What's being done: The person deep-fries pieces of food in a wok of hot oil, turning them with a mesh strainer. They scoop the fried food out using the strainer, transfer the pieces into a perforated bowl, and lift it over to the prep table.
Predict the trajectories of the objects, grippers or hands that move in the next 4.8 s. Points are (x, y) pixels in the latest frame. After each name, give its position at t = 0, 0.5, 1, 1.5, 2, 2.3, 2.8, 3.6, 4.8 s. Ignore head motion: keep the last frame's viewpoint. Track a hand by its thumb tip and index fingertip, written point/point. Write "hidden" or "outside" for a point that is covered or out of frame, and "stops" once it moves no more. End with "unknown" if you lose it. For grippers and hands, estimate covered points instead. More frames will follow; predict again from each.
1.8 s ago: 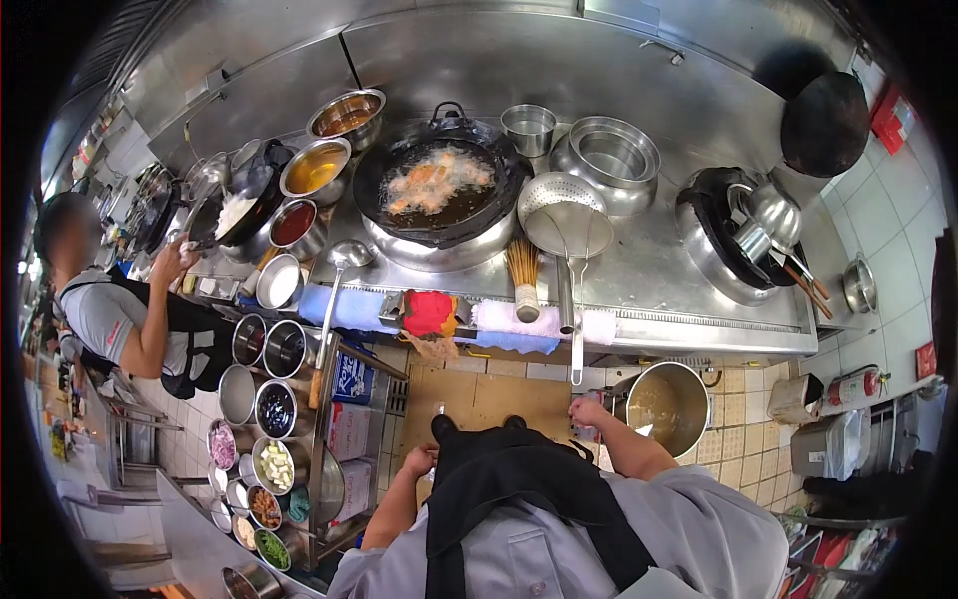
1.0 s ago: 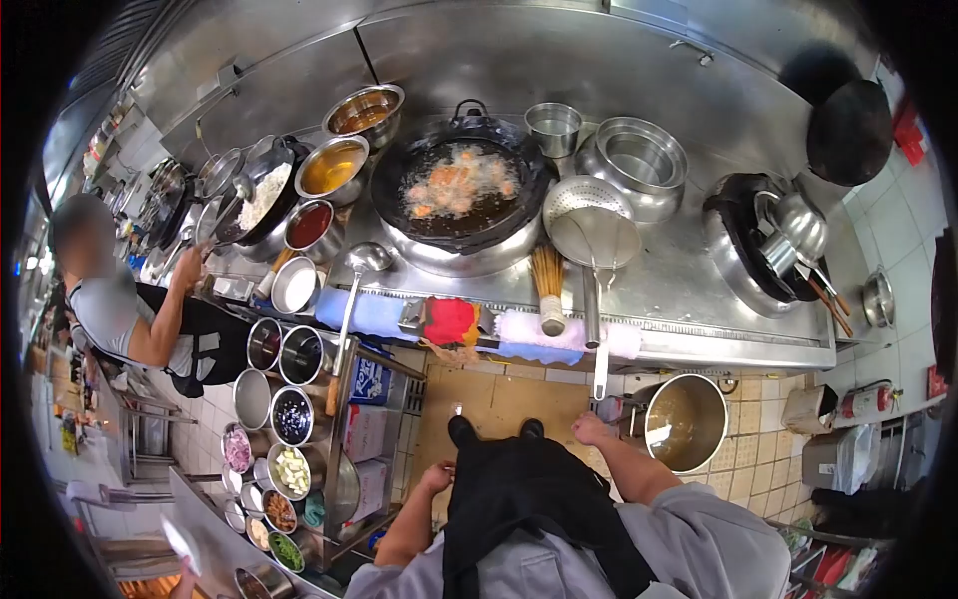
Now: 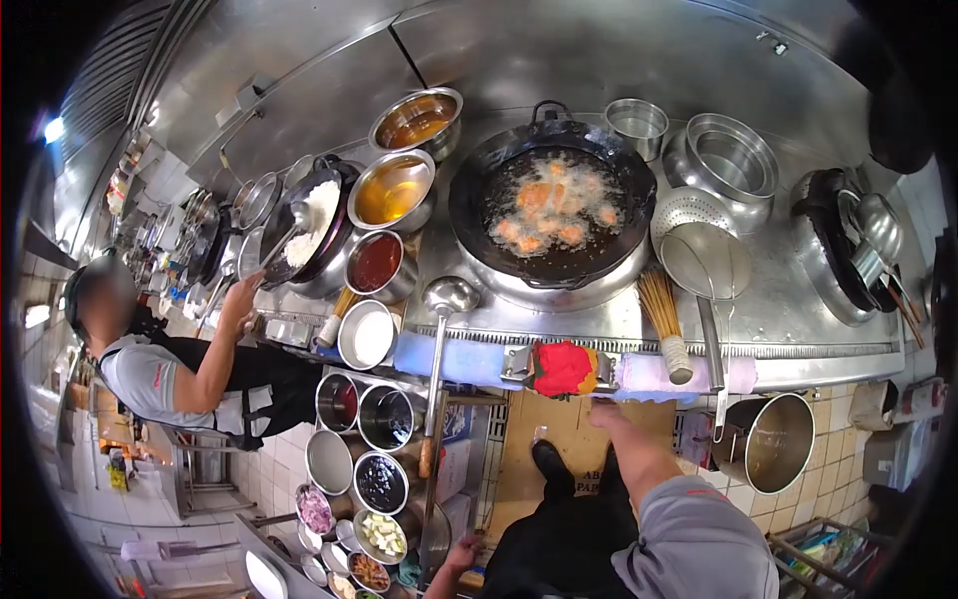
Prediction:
wire mesh strainer: (707, 264) (707, 264) (705, 243) (564, 142) (549, 163) (535, 167) (528, 176) (525, 157) (563, 155)
left hand: (479, 545)/(483, 540) (518, 460)/(521, 455) (509, 475)/(511, 471) (502, 493)/(505, 484) (503, 502)/(505, 491) (504, 500)/(508, 491) (507, 496)/(510, 486) (507, 503)/(510, 493) (511, 503)/(513, 496)
right hand: (587, 412)/(595, 403) (644, 461)/(640, 459) (774, 373)/(780, 342) (736, 249)/(727, 230) (688, 241)/(682, 223) (671, 252)/(663, 241) (688, 256)/(680, 242) (672, 257)/(662, 239) (683, 260)/(680, 246)

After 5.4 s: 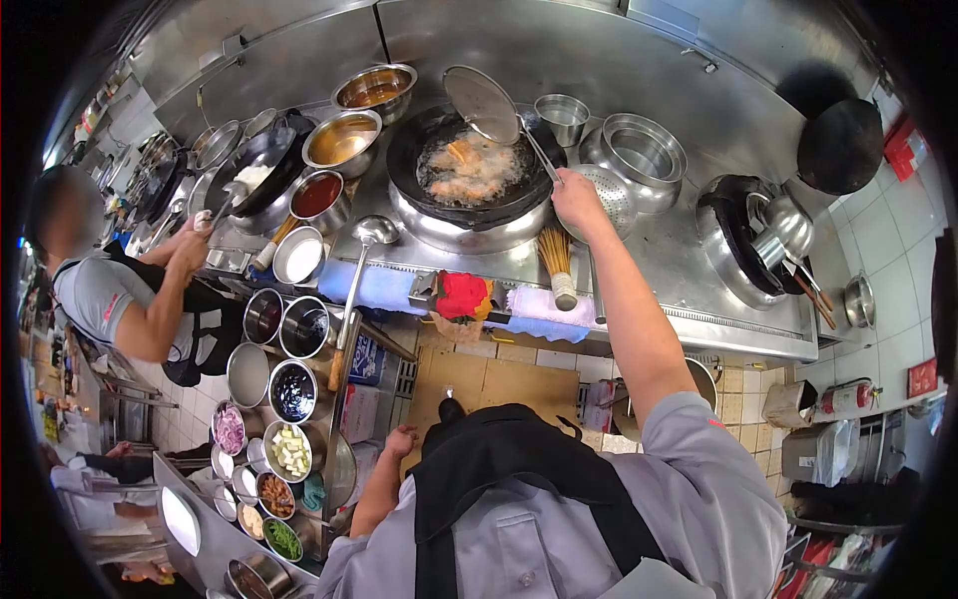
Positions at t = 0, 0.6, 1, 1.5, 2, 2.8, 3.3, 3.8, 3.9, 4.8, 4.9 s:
wire mesh strainer: (484, 106) (467, 125) (461, 124) (488, 122) (516, 103) (512, 147) (524, 118) (500, 129) (495, 137) (519, 137) (538, 129)
left hand: (414, 436)/(415, 429) (413, 433)/(415, 426) (412, 438)/(416, 431) (413, 437)/(417, 429) (419, 432)/(422, 424) (413, 430)/(415, 424) (412, 434)/(415, 426) (405, 456)/(406, 449) (404, 459)/(406, 451) (404, 446)/(407, 440) (405, 441)/(407, 435)
right hand: (558, 183)/(559, 173) (533, 200)/(534, 194) (531, 218)/(530, 211) (539, 205)/(542, 195) (573, 198)/(574, 190) (553, 218)/(553, 212) (585, 201)/(581, 197) (566, 196)/(561, 194) (564, 198)/(559, 197) (575, 213)/(573, 208) (592, 216)/(590, 210)

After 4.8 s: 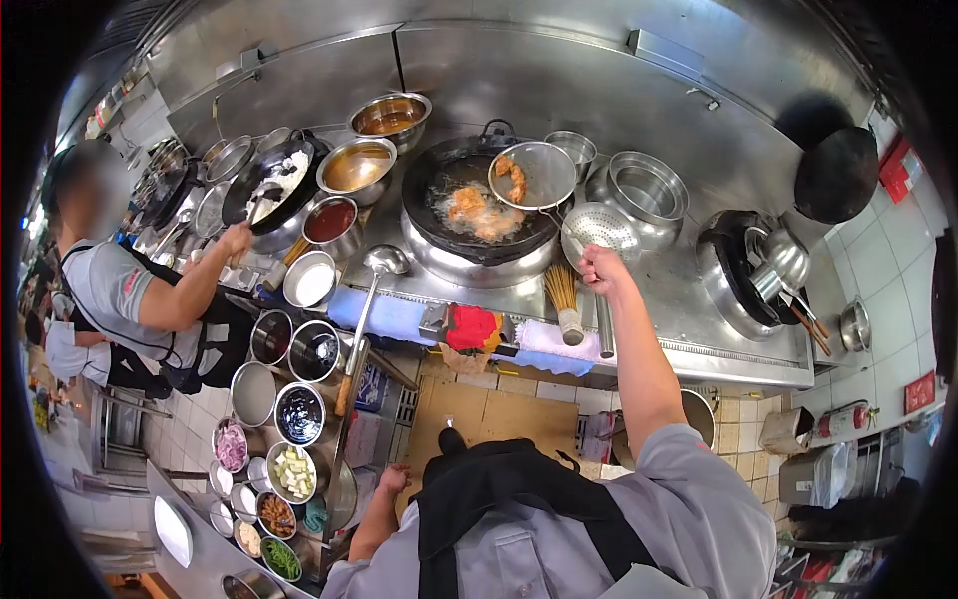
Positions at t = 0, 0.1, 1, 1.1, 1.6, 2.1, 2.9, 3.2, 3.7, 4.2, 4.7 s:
wire mesh strainer: (534, 177) (553, 170) (569, 173) (520, 186) (465, 207) (489, 200) (506, 178) (480, 198) (470, 193) (464, 199) (460, 202)
fried food pieces: (482, 211) (482, 211) (482, 211) (482, 211) (482, 211) (482, 211) (482, 211) (461, 225) (447, 212) stops
left hand: (408, 473)/(410, 467) (408, 468)/(410, 462) (427, 447)/(429, 443) (424, 450)/(426, 445) (414, 467)/(416, 459) (413, 462)/(414, 455) (413, 461)/(416, 454) (413, 471)/(414, 466) (414, 467)/(415, 461) (409, 460)/(412, 453) (404, 465)/(405, 460)
right hand: (585, 252)/(583, 247) (602, 256)/(599, 250) (651, 298)/(647, 281) (626, 298)/(621, 280) (568, 278)/(559, 262) (617, 228)/(603, 214) (612, 234)/(604, 228) (578, 254)/(569, 254) (542, 256)/(536, 258) (557, 250)/(554, 254) (557, 254)/(558, 255)

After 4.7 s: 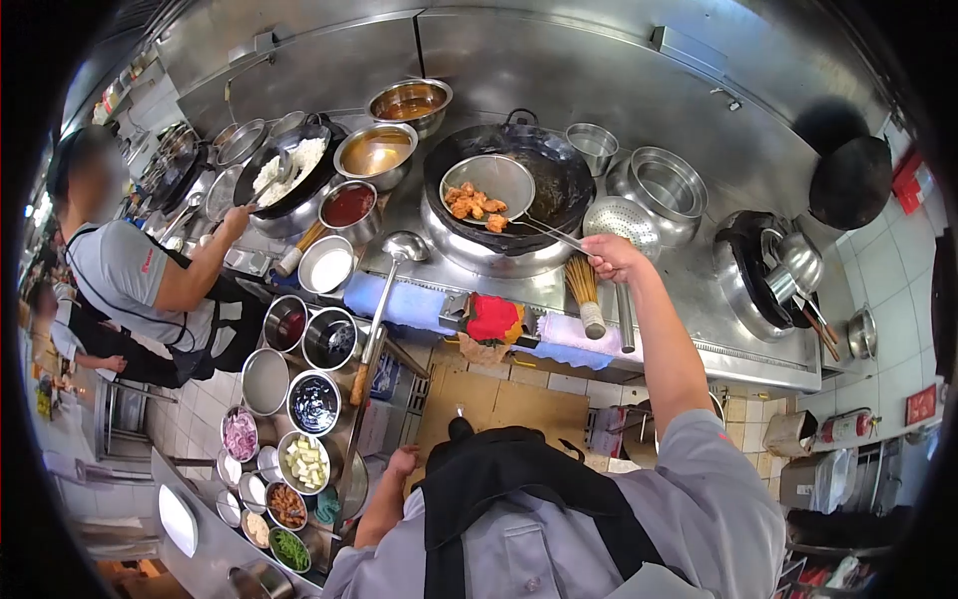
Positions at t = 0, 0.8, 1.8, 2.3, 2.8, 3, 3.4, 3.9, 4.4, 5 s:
wire mesh strainer: (489, 190) (658, 214) (502, 167) (483, 175) (655, 197) (684, 220) (740, 236) (731, 191) (683, 154) (713, 249)
fried food pieces: (474, 205) (642, 225) (618, 244) (618, 244) (618, 244) (618, 244) (618, 244) (625, 250) (636, 228) (632, 237)
left hand: (417, 455)/(419, 450) (407, 438)/(410, 434) (404, 434)/(408, 431) (398, 438)/(402, 435) (419, 429)/(424, 424) (428, 415)/(432, 411) (584, 381)/(588, 379) (649, 302)/(651, 310) (649, 302)/(645, 304) (624, 322)/(623, 323)
right hand: (585, 247)/(586, 248) (675, 312)/(680, 310) (594, 252)/(591, 242) (554, 259)/(552, 256) (673, 313)/(676, 305) (684, 326)/(690, 320) (717, 319)/(727, 310) (735, 298)/(739, 284) (696, 279)/(701, 262) (694, 362)/(691, 353)

